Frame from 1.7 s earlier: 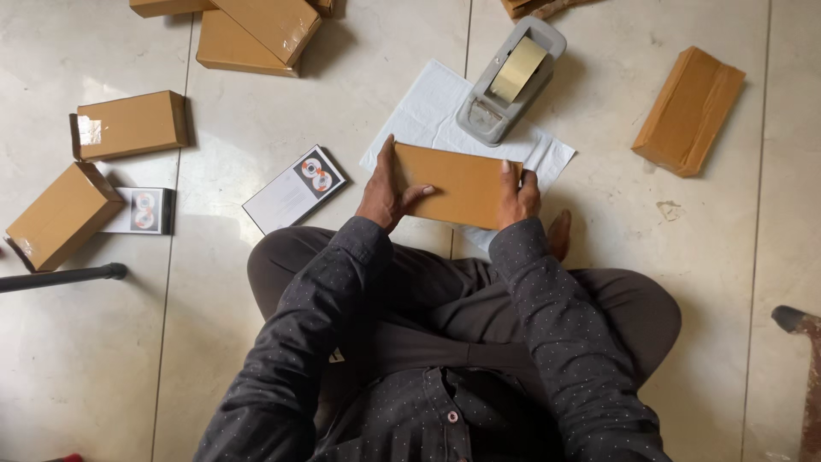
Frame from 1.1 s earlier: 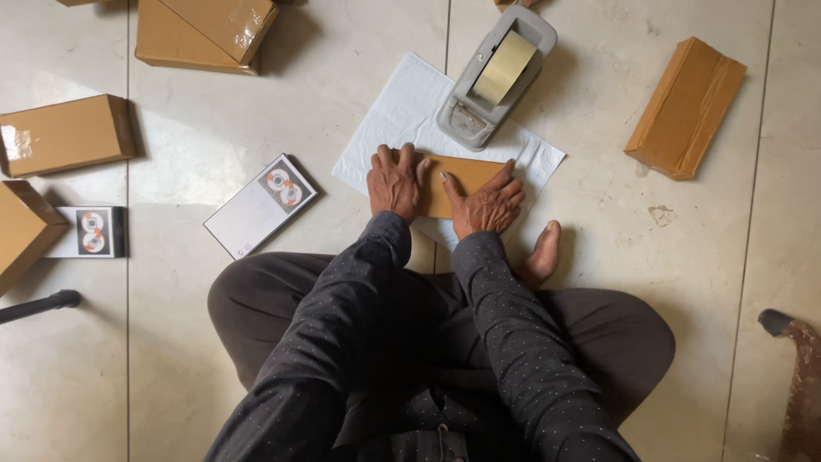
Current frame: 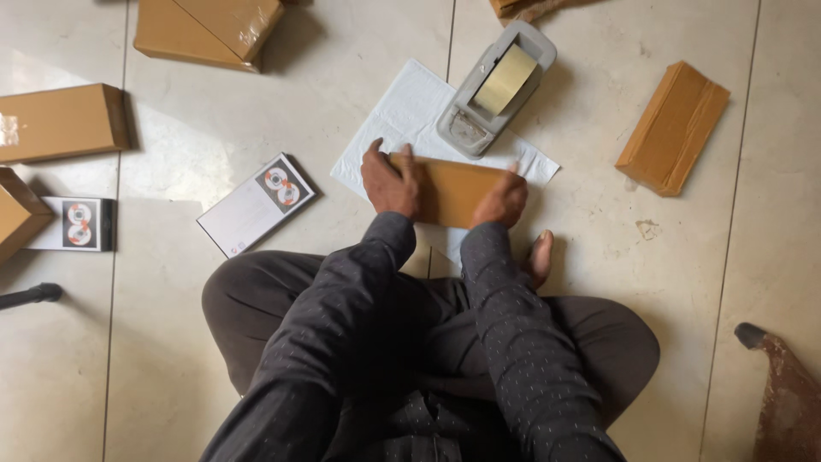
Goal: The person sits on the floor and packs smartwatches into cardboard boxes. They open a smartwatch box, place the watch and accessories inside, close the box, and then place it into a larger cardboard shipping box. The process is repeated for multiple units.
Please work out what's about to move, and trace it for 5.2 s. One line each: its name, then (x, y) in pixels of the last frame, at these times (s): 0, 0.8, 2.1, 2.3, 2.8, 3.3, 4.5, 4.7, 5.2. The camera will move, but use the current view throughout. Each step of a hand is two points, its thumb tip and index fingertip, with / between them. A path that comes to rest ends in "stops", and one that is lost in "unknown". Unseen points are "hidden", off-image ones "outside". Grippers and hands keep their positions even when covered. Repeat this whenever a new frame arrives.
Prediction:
sealed brown cardboard box: (452, 194) (443, 198) (339, 129) outside (249, 32) stops
gray tape dispenser: (496, 89) (496, 89) (496, 89) (496, 89) (496, 89) (496, 89) (466, 71) (439, 76) (435, 79)
left hand: (407, 154)/(390, 148) (434, 172)/(417, 165) (339, 178)/(330, 154) outside/(248, 2) (293, 221)/(248, 156) (290, 234)/(252, 159) (430, 193)/(425, 120) (420, 210)/(422, 135) (427, 148)/(406, 111)
right hand: (511, 171)/(512, 171) (473, 180)/(488, 182) (451, 250)/(446, 239) (470, 231)/(465, 231) (422, 237)/(431, 231) (450, 210)/(476, 199) (513, 74)/(500, 72) (477, 67)/(472, 62) (479, 144)/(474, 140)

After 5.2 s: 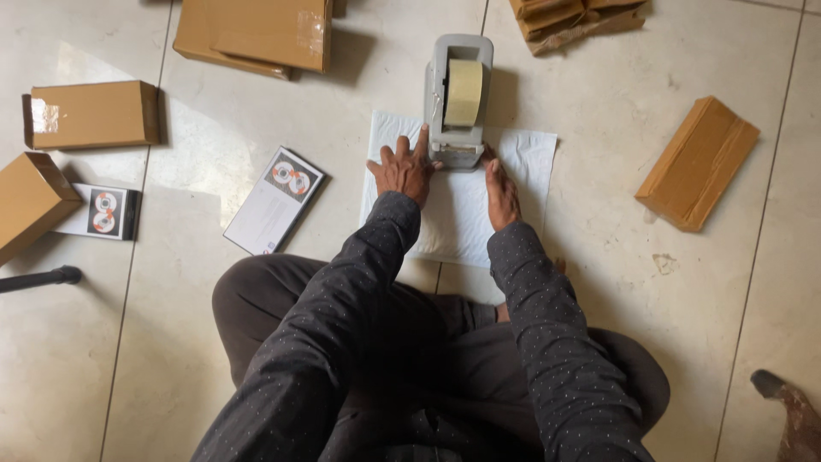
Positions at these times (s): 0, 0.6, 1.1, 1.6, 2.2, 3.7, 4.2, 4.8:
white plastic mailer: (459, 193) (479, 211) stops
gray tape dispenser: (458, 101) (469, 118) stops
white smartwatch box tray: (275, 203) (313, 189) (401, 211) (419, 228) (438, 224) (437, 221) (444, 225) (459, 221)
black smartwatch box lid: hidden hidden (395, 212) (409, 227) (427, 222) (422, 220) (436, 230) (431, 225)
left hand: (442, 165)/(425, 127) (349, 207)/(309, 133) (362, 179)/(374, 146) (420, 206)/(418, 201) (408, 207)/(424, 203) (402, 199)/(426, 203) (418, 211)/(420, 201) (419, 221)/(412, 200)
right hand: (496, 167)/(490, 161) (495, 200)/(495, 198) (436, 239)/(425, 211) (427, 235)/(418, 213) (431, 231)/(436, 210) (426, 235)/(440, 199) (444, 220)/(440, 203) (465, 209)/(471, 173)

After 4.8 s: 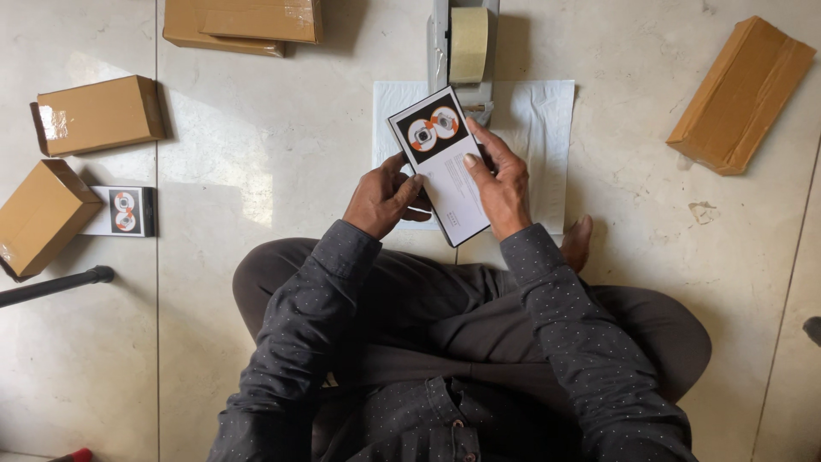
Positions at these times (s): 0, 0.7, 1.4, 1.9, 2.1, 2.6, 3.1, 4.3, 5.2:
white smartwatch box tray: (448, 167) (426, 182) (432, 144) (442, 192) (416, 193) (322, 105) (352, 127) (458, 207) (459, 210)
black smartwatch box lid: (417, 173) (413, 186) (402, 166) (326, 172) stops
smartwatch body: hidden hidden (443, 194) (444, 192) (444, 191) (444, 190) (452, 175) (490, 147) (502, 175)
left hand: (416, 177)/(410, 156) (422, 186)/(406, 174) (401, 161)/(374, 152) (433, 201)/(430, 132) (407, 183)/(395, 176) (315, 113)/(318, 120) (340, 125)/(344, 126) (443, 196)/(441, 197) (446, 196)/(445, 199)
right hand: (465, 160)/(469, 121) (429, 193)/(441, 150) (462, 179)/(464, 161) (458, 183)/(456, 169) (457, 172)/(460, 150) (444, 206)/(438, 177) (452, 172)/(440, 160) (527, 124)/(489, 128) (531, 127)/(486, 155)

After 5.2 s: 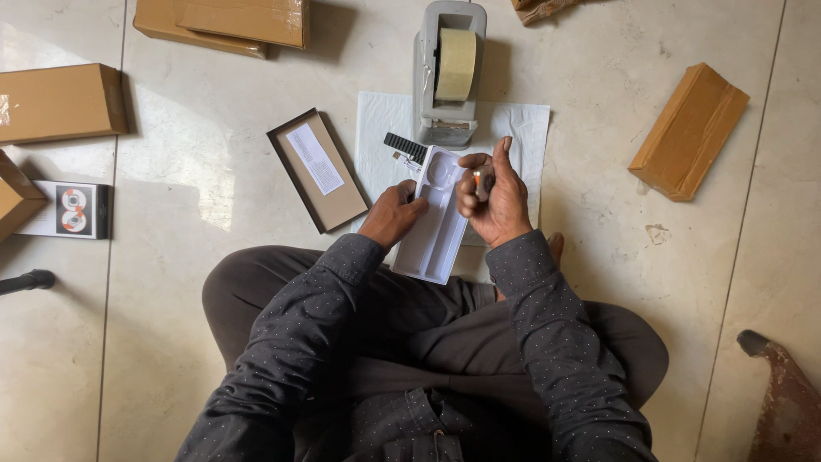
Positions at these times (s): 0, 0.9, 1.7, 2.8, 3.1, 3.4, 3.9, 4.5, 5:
white smartwatch box tray: (435, 216) (436, 213) (441, 217) (447, 207) (454, 210) (462, 218) (465, 208) (309, 109) (336, 120)
smartwatch body: (481, 184) (476, 181) (468, 164) (497, 171) (469, 172) (462, 171) (449, 160) (263, 82) (295, 87)
long black ribbed watch strap: (407, 148) (407, 148) (407, 148) (407, 148) (407, 148) (407, 148) (407, 148) (429, 151) (433, 154)
left hand: (423, 202)/(420, 204) (424, 200)/(422, 203) (429, 202)/(425, 203) (431, 196)/(429, 201) (441, 207)/(438, 201) (450, 216)/(453, 204) (445, 209)/(450, 195) (296, 133)/(296, 119) (319, 136)/(317, 122)
right hand: (512, 140)/(468, 163) (507, 136)/(449, 152) (460, 172)/(462, 156) (493, 156)/(494, 150) (471, 170)/(481, 156) (469, 160)/(482, 162) (448, 178)/(461, 176) (460, 178)/(455, 156) (447, 175)/(455, 154)

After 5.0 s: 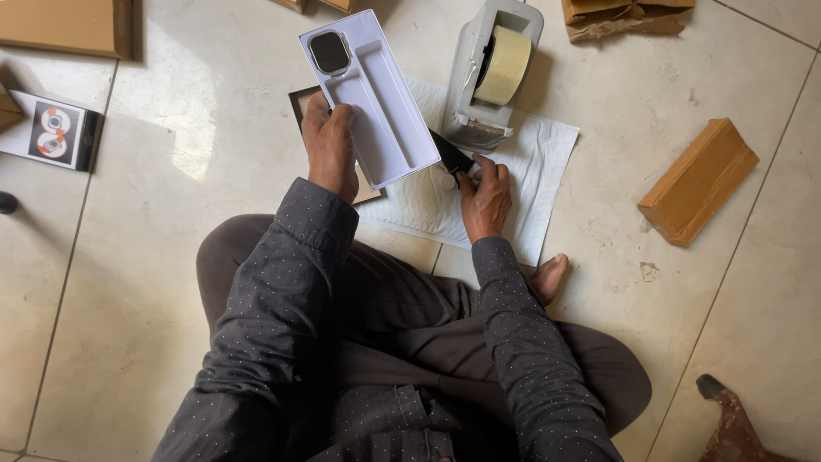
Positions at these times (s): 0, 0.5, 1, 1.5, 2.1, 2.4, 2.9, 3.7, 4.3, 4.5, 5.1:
white smartwatch box tray: (369, 99) (363, 96) (464, 180) (355, 89) (379, 94) (463, 169) (399, 101) (379, 91) (468, 180) (483, 191) (517, 201)
smartwatch body: (330, 51) (330, 43) (474, 128) (309, 41) (354, 33) (467, 111) (375, 35) (355, 28) (474, 124) (488, 132) (532, 149)
long black ribbed watch strap: (452, 154) (499, 167) (482, 197) (386, 102) (410, 117) (469, 203) (422, 121) (410, 114) (470, 221) (487, 218) (518, 229)
black watch strap with buckle: hidden (449, 166) (453, 166) (457, 167) (517, 178) (478, 191) (425, 143) (415, 132) (469, 225) (482, 234) (512, 245)
white charging cable: (444, 178) (444, 178) (444, 178) (444, 178) (444, 178) (444, 178) (444, 178) (520, 193) (450, 210) (460, 218) (492, 226)
left hand: (349, 113)/(346, 96) (345, 105)/(342, 91) (444, 167)/(450, 153) (336, 97)/(335, 85) (360, 102)/(358, 87) (441, 155)/(446, 145) (374, 100)/(373, 85) (358, 86)/(361, 93) (450, 146)/(454, 162) (457, 153)/(468, 162) (341, 128)/(306, 122)
right hand: (462, 178)/(475, 160) (521, 166)/(522, 151) (511, 162)/(511, 147) (471, 178)/(484, 176) (544, 170)/(543, 156) (498, 173)/(496, 159) (501, 158)/(507, 164) (553, 170)/(554, 156) (484, 169)/(494, 163) (511, 189)/(508, 168) (545, 205)/(534, 191)

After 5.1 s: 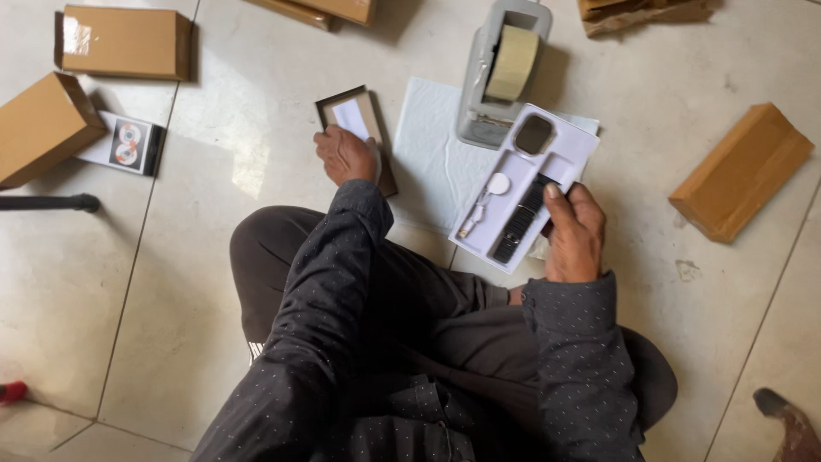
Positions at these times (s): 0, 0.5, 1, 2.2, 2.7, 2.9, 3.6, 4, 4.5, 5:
white smartwatch box tray: (523, 187) (515, 185) (518, 183) (519, 191) (519, 193) (504, 194) (503, 192) (499, 195) (519, 184) (514, 185)
black smartwatch box lid: (357, 139) (357, 139) (357, 139) (357, 139) (357, 139) (357, 139) (357, 139) (357, 139) (349, 137) (367, 113)
smartwatch body: (534, 135) (526, 132) (527, 130) (534, 133) (525, 133) (512, 132) (515, 130) (509, 133) (540, 127) (534, 122)
long black ribbed watch strap: (526, 214) (518, 211) (519, 208) (523, 214) (517, 214) (508, 216) (510, 215) (508, 221) (522, 216) (517, 219)
black watch strap with buckle: (517, 228) (510, 225) (511, 222) (515, 225) (510, 226) (503, 228) (504, 227) (504, 232) stops
white charging cable: (485, 204) (479, 204) (481, 201) (483, 208) (493, 192) (453, 248) (452, 242) (454, 232) (478, 202) (477, 203)
white instruction leaflet: (351, 122) (358, 120) (366, 122) (597, 217) (603, 285) (598, 269) (605, 260) (587, 253) (596, 243) (601, 250)
left hand: (370, 140)/(340, 137) (360, 139)/(332, 128) (365, 138)/(337, 117) (443, 144)/(447, 146) (457, 207)/(474, 208) (458, 206)/(481, 204) (476, 187)/(483, 198) (466, 194)/(483, 202) (359, 133)/(300, 132) (362, 123)/(344, 116)
right hand: (551, 188)/(541, 177) (548, 186)/(537, 175) (545, 182)/(534, 173) (551, 189)/(539, 188) (545, 186)/(533, 182) (535, 187)/(524, 181) (534, 183)/(518, 175) (512, 195)/(513, 179) (533, 189)/(534, 173) (528, 185)/(530, 173)

